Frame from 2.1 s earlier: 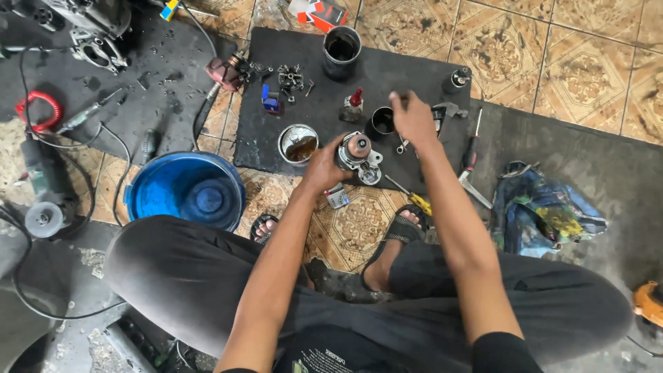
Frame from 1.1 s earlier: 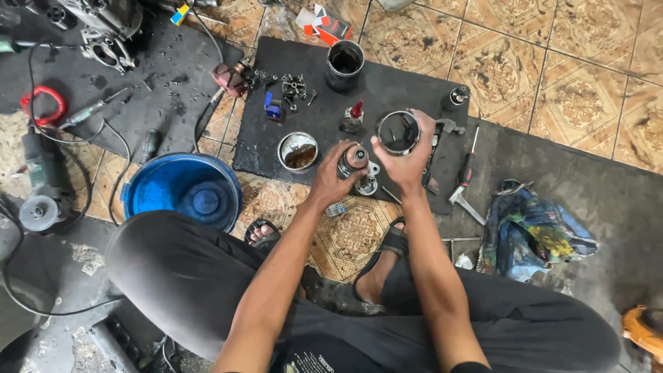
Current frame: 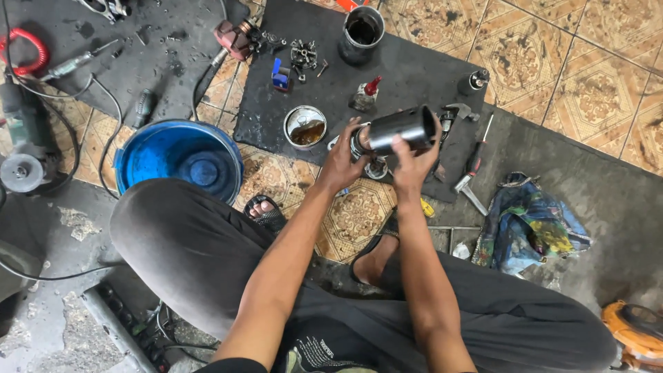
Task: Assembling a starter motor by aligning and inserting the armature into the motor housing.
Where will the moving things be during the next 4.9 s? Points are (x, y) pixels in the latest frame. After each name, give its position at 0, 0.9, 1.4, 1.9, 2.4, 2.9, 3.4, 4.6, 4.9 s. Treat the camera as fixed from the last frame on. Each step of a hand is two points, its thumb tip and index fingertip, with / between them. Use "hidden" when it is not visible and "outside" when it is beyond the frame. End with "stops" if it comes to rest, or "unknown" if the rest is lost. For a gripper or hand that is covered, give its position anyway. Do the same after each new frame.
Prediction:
black cylindrical motor housing: (401, 132) (399, 128) (391, 128) (378, 134) (373, 133) (359, 128) (364, 129) stops
left hand: (367, 151)/(356, 121) (368, 155)/(351, 125) (365, 157)/(351, 127) (364, 159)/(338, 115) (373, 178)/(356, 123) (385, 172)/(346, 118) (381, 173)/(352, 119) stops
right hand: (388, 141)/(414, 121) (377, 143)/(416, 103) (372, 146)/(400, 103) (363, 152)/(380, 112) (363, 155)/(375, 111) (350, 144)/(359, 114) (353, 141)/(363, 116) (363, 151)/(359, 119) (363, 152)/(359, 114)

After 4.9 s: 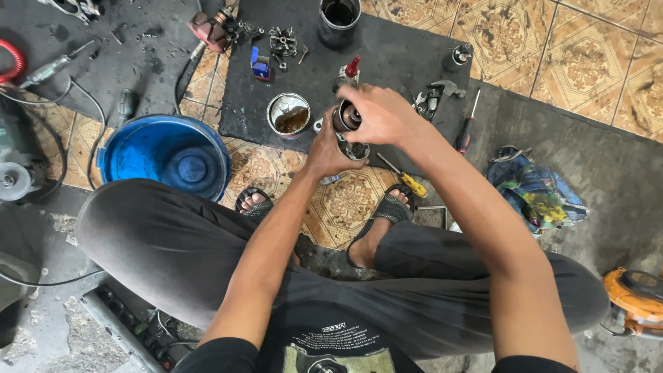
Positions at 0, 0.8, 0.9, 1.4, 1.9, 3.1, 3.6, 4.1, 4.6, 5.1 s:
black cylindrical motor housing: (349, 118) (355, 117) (355, 118) (354, 117) (356, 116) (357, 117) (355, 116) (352, 101) stops
silver starter drive-end housing: (352, 147) (346, 146) (347, 148) (346, 147) (347, 146) (347, 146) (349, 148) (344, 134) stops
armature with copper commutator: (352, 117) (353, 117) (354, 118) (353, 116) (354, 116) (356, 117) (353, 117) (350, 104) (354, 101) (354, 100)
left hand: (368, 161)/(342, 105) (364, 162)/(340, 104) (366, 163)/(342, 105) (364, 162)/(341, 104) (365, 161)/(342, 105) (365, 165)/(343, 106) (365, 163)/(341, 105) (343, 156)/(332, 91) (352, 158)/(336, 97) (350, 155)/(336, 95)
right hand: (349, 138)/(343, 98) (333, 136)/(364, 106) (334, 140)/(359, 103) (334, 138)/(360, 101) (334, 137)/(361, 97) (337, 134)/(363, 95) (340, 140)/(356, 93) (371, 128)/(360, 84) (348, 128)/(358, 82) (348, 128)/(359, 81)

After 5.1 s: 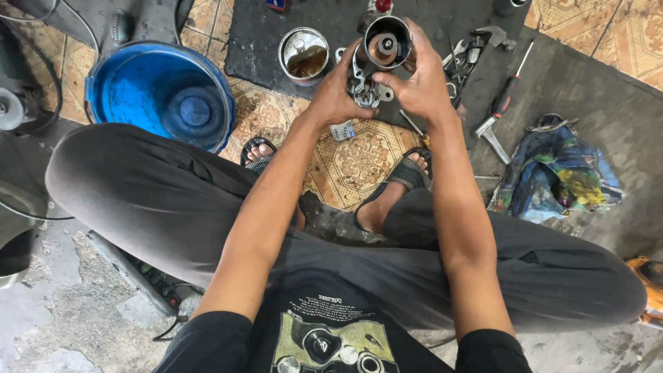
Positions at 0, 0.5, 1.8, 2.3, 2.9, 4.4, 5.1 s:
right hand: (373, 83)/(393, 22) (372, 80)/(398, 22) (361, 73)/(392, 25) (360, 69)/(393, 27) (359, 70)/(389, 30) (355, 61)/(396, 28) (358, 69)/(387, 29)

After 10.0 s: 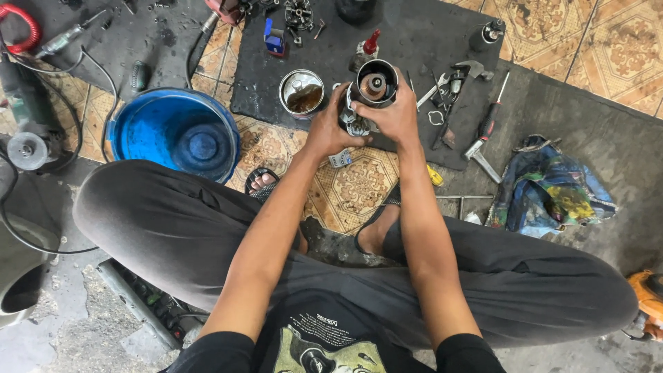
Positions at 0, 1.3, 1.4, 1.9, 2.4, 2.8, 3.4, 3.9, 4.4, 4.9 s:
silver starter drive-end housing: (355, 119) (355, 120) (354, 118) (356, 115) (356, 114) (357, 114) (351, 105) (349, 97) stops
left hand: (367, 144)/(348, 83) (363, 141)/(350, 81) (369, 136)/(348, 77) (372, 132)/(356, 77) (370, 131)/(356, 76) (373, 129)/(359, 78) (364, 117)/(357, 78) (370, 117)/(358, 84) (369, 115)/(359, 82) (371, 121)/(360, 80)
right hand: (354, 106)/(373, 71) (353, 107)/(377, 62) (350, 107)/(371, 69) (350, 107)/(371, 68) (350, 104)/(372, 68) (352, 107)/(373, 68) (344, 100)/(379, 57) (344, 102)/(374, 70) stops

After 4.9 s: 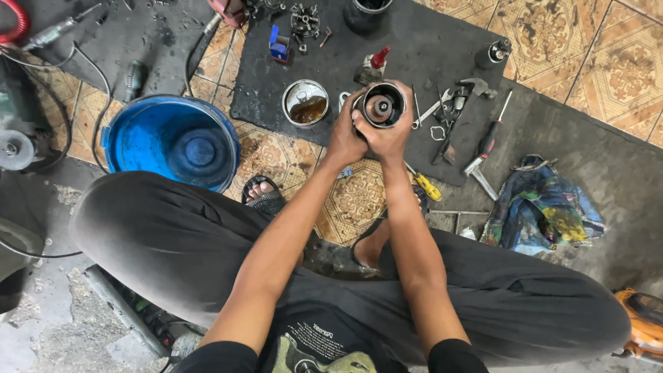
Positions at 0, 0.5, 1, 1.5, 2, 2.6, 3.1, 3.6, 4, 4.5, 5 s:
black cylindrical motor housing: (382, 106) (381, 107) (382, 106) (381, 105) (383, 107) (383, 108) (383, 108) (383, 108) (403, 98) (446, 92) (441, 100)
silver starter drive-end housing: (352, 106) (352, 107) (354, 106) (353, 106) (355, 110) (356, 114) (356, 116) (357, 116) (363, 115) (369, 112) (370, 112)
armature with copper commutator: (380, 108) (379, 109) (380, 108) (379, 108) (380, 110) (381, 111) (381, 110) (381, 110) (407, 99) (407, 99) (415, 102)
right hand: (354, 112)/(387, 84) (353, 116)/(383, 86) (354, 119)/(379, 84) (353, 120)/(379, 85) (354, 120)/(380, 86) (354, 119)/(384, 85) (353, 119)/(383, 86) (353, 118)/(382, 87) (378, 107)/(412, 68) (473, 91)/(465, 67) (472, 91)/(463, 81)

